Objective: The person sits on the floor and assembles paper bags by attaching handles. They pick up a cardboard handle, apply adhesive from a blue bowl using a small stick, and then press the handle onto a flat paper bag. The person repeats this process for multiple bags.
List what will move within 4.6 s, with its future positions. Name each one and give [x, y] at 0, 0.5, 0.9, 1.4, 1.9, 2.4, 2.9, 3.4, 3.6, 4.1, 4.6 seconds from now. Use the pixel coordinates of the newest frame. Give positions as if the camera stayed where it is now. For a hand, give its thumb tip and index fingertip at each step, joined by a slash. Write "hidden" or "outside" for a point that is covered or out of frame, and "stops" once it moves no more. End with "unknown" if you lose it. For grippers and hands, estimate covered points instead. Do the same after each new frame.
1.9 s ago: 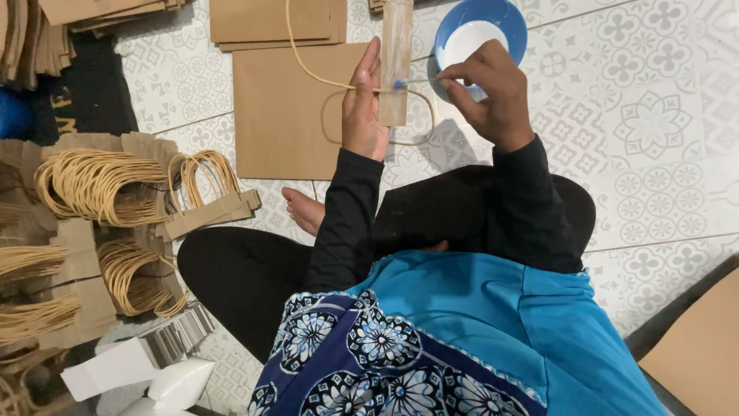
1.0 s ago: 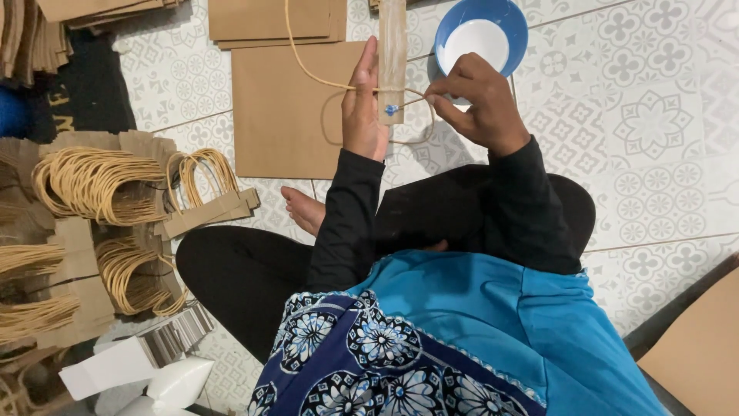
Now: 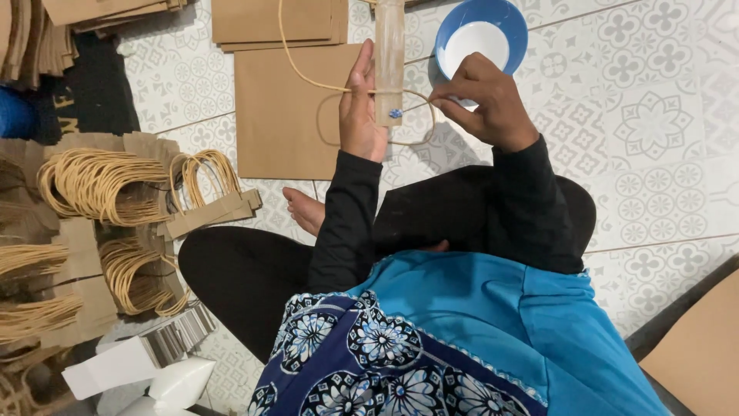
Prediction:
twine handle with cardboard strip: [381, 51] [361, 54] [338, 57] [345, 57] [335, 72] [332, 70] [364, 95] [452, 119] [478, 131] [564, 59] [634, 62]
blue-tipped glue stick: [415, 107] [477, 46] [457, 81] [453, 89] stops
left hand: [353, 73]/[368, 45] [333, 80]/[345, 48] [308, 89]/[312, 50] [311, 91]/[315, 50] [303, 103]/[303, 65] [298, 106]/[294, 62] [328, 126]/[329, 84] [400, 148]/[440, 104] [416, 161]/[464, 117] [389, 153]/[389, 138] [368, 135]/[374, 127]
right hand: [432, 101]/[432, 96] [500, 56]/[487, 42] [463, 90]/[468, 96] [379, 137]/[370, 113] [370, 148]/[357, 141] [402, 103]/[402, 153] [383, 130]/[379, 119] [463, 132]/[427, 37] [450, 104]/[437, 42] [529, 49]/[519, 48] [534, 27]/outside

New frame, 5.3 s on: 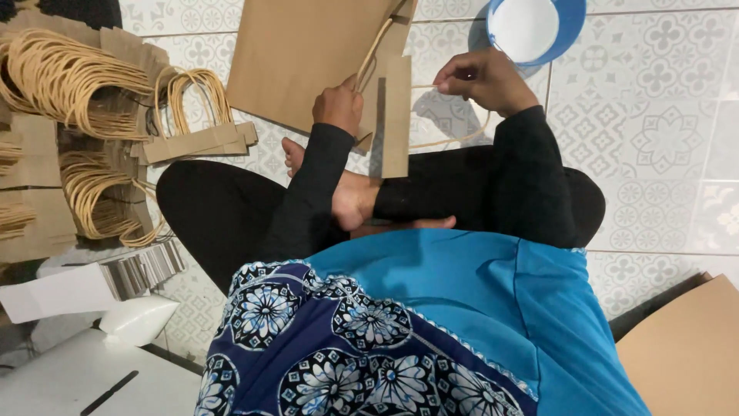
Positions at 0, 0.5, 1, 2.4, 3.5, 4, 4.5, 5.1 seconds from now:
twine handle with cardboard strip: [409, 117] [396, 88] [468, 103] [437, 88] outside [648, 15] [533, 72] [434, 122]
left hand: [351, 96]/[358, 84] [349, 102]/[350, 94] [361, 95]/[362, 90] [385, 12]/[379, 15] outside outside [371, 108]/[391, 99] [352, 96]/[355, 80]
right hand: [437, 86]/[437, 86] [425, 62]/[427, 61] [508, 66]/[509, 65] [490, 55]/[482, 64] outside outside unknown

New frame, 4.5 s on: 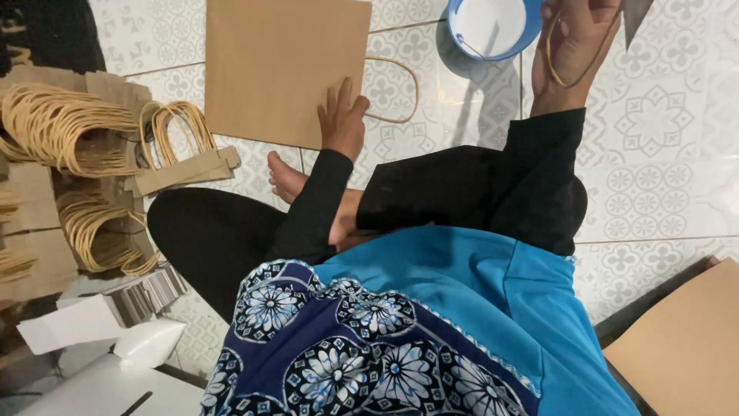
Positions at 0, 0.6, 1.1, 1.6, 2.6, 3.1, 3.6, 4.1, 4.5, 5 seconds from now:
twine handle with cardboard strip: [487, 71] [398, 129] [363, 95] [362, 104] [372, 101] stops
flat brown paper bag: [286, 72] [285, 74] [286, 83] stops
left hand: [346, 118]/[365, 107] [325, 109]/[326, 93] [322, 119]/[324, 100] [329, 120]/[330, 100] [345, 126]/[341, 103] stops

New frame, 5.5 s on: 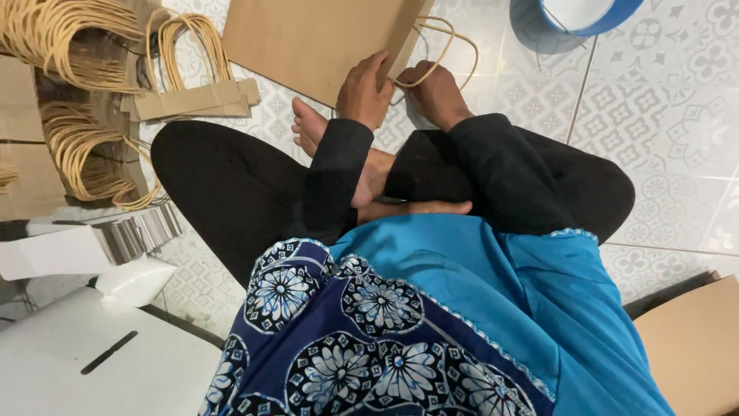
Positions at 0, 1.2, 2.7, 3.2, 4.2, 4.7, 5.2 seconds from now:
right hand: [407, 82]/[406, 91] [408, 88]/[397, 84] [426, 33]/[429, 33] [428, 44]/[418, 27] [443, 29]/[452, 29] [424, 54]/[417, 19] [396, 80]/[424, 31]

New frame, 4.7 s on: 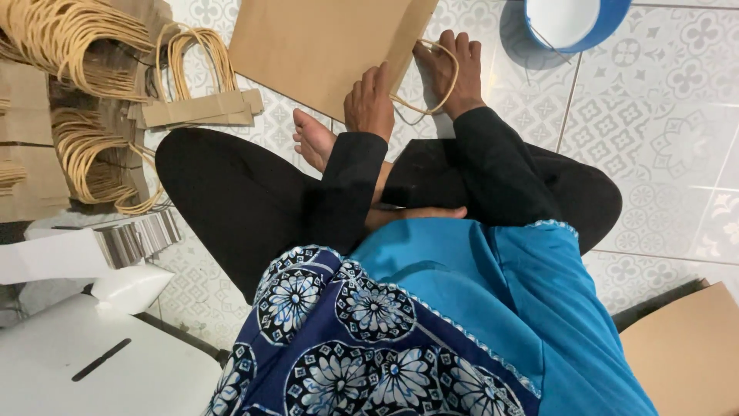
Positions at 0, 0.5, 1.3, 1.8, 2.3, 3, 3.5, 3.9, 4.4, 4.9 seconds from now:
left hand: [380, 94]/[385, 67] [385, 93]/[386, 67] [384, 96]/[384, 68] [381, 101]/[384, 67] [383, 102]/[384, 66] [405, 57]/[406, 32] [421, 50]/[424, 15] [423, 51]/[423, 13] stops
right hand: [421, 70]/[414, 38] [394, 93]/[421, 49] [420, 64]/[414, 44] [433, 42]/[428, 21] [430, 71]/[426, 40] [459, 52]/[456, 47] [463, 63]/[453, 66] [447, 57]/[445, 52] [431, 39]/[424, 10] [427, 8]/outside

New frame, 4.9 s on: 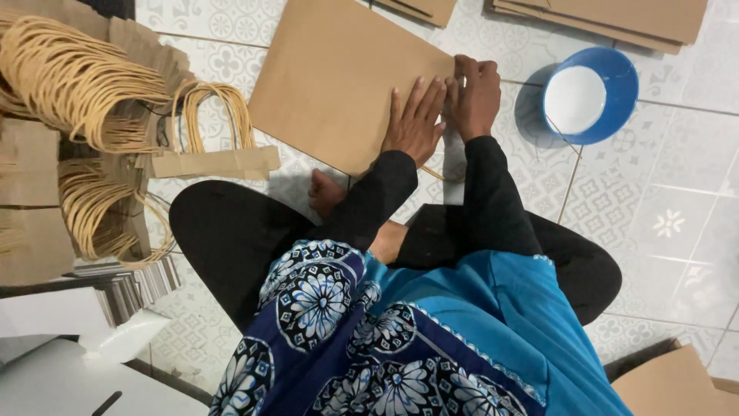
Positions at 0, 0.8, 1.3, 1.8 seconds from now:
right hand: [453, 80]/[457, 60] [454, 76]/[463, 57] [456, 75]/[464, 58] [461, 64]/[466, 52]

